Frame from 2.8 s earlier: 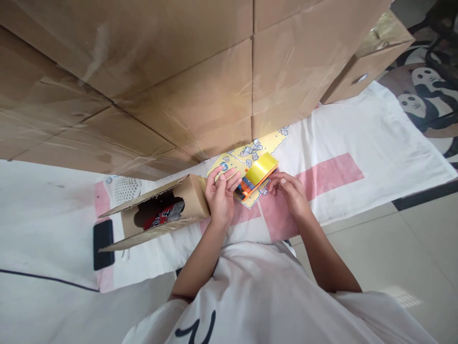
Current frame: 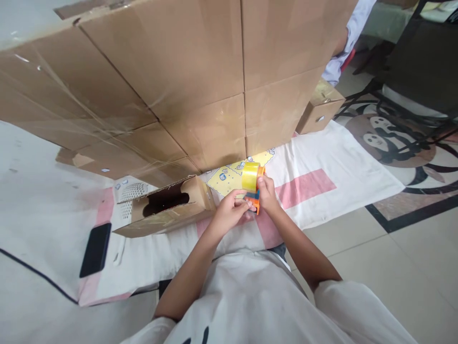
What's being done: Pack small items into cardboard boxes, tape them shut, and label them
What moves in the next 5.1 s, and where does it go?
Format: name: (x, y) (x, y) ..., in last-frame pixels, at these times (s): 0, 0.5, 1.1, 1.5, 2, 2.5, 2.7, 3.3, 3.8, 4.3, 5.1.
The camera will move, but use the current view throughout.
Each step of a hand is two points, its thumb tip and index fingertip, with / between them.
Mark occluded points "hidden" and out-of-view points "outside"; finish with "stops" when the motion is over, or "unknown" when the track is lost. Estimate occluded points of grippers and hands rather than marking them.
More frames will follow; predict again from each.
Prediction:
orange tape dispenser with yellow roll: (255, 183) (252, 184) (257, 186) (258, 188) (262, 187) (264, 189) (262, 187) (255, 191) (256, 196) (255, 213) (252, 209)
strip of clear tape: hidden hidden hidden hidden (255, 224) (255, 226) (254, 223) (246, 221) (246, 223) (252, 239) hidden
left hand: (254, 202)/(249, 194) (259, 206)/(256, 200) (260, 213)/(257, 210) (261, 227)/(260, 224) (261, 233)/(259, 234) (257, 235)/(256, 238) (257, 235)/(254, 239) (245, 222)/(246, 230) (244, 225)/(244, 233) (247, 236)/(247, 246) (243, 226)/(247, 229)

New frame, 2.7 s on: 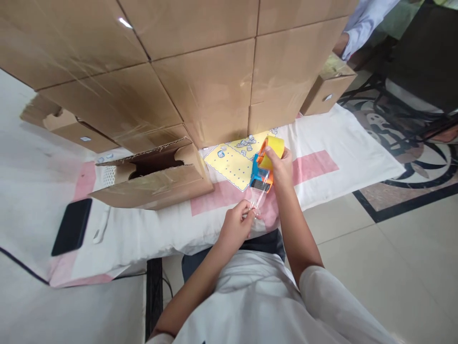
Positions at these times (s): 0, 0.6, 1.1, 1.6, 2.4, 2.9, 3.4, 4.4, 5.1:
orange tape dispenser with yellow roll: (266, 161) (259, 162) (260, 166) (258, 186) (255, 180) (254, 181) (252, 181) (280, 146) (278, 147)
strip of clear tape: (255, 199) (247, 197) (247, 199) (254, 213) hidden hidden hidden (230, 191) (218, 189)
left hand: (258, 211)/(255, 216) (246, 198)/(246, 207) (244, 200)/(244, 210) (248, 209)/(247, 222) (247, 193)/(250, 199) (247, 191)/(248, 200) (246, 190)/(248, 201) (228, 190)/(233, 200) (221, 196)/(225, 205)
right hand: (265, 147)/(266, 149) (261, 151)/(260, 148) (264, 151)/(261, 151) (266, 164)/(262, 165) (259, 166)/(249, 167) (258, 167)/(252, 168) (258, 166)/(252, 169) (277, 140)/(282, 136) (220, 197)/(223, 198)

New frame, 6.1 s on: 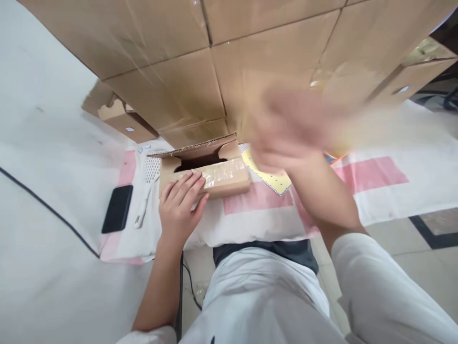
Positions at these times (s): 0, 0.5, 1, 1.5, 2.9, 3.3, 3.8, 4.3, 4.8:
strip of clear tape: (269, 152) (201, 140) (223, 139) (231, 181) (218, 161) (217, 161) (215, 161) (214, 158) (210, 158)
left hand: (205, 195)/(208, 179) (205, 183)/(194, 159) (215, 184)/(206, 160) (215, 184)/(205, 161) (216, 185)/(210, 158) (214, 185)/(214, 165) stops

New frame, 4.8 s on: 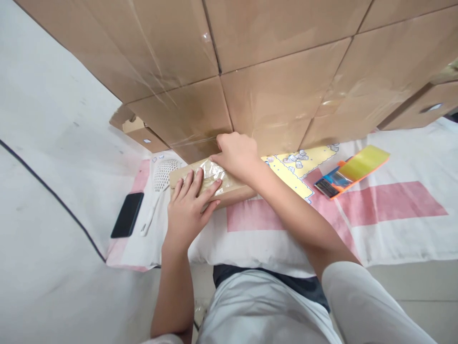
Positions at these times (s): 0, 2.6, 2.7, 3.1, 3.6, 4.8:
small cardboard box: (213, 184) (190, 178) stops
strip of clear tape: (215, 173) (196, 175) stops
small white and blue sticker: hidden hidden hidden (304, 158) (295, 162) (262, 184)
right hand: (214, 158)/(221, 151) (316, 162)/(307, 162) (314, 162)/(305, 161) (306, 159)/(298, 156) (288, 160)/(283, 163) (266, 185)/(261, 189)

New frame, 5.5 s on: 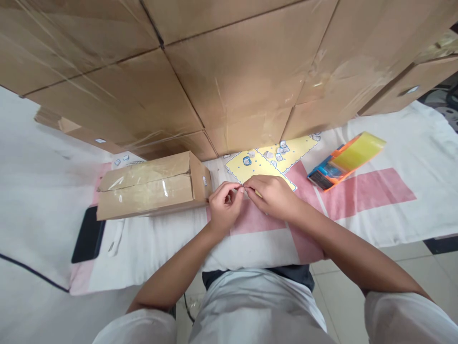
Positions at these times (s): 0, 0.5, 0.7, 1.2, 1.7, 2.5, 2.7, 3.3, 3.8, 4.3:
small white and blue sticker: (242, 187) (242, 184) (242, 182) (247, 182) (239, 186) (242, 194) (243, 196) (209, 181) (206, 180) (202, 184)
left hand: (242, 190)/(242, 190) (233, 185)/(234, 189) (231, 184)/(232, 188) (245, 184)/(247, 187) (230, 188)/(239, 194) (240, 193)/(237, 202) (244, 199)/(242, 205) (91, 230)/(81, 225) (97, 222)/(113, 197) (96, 223)/(97, 197)
right hand: (248, 188)/(244, 191) (250, 186)/(248, 191) (252, 184)/(250, 190) (254, 180)/(245, 178) (253, 186)/(242, 181) (248, 192)/(238, 187) (247, 194)/(243, 197) (210, 182)/(213, 181) (205, 179)/(211, 182) (199, 181)/(208, 183)

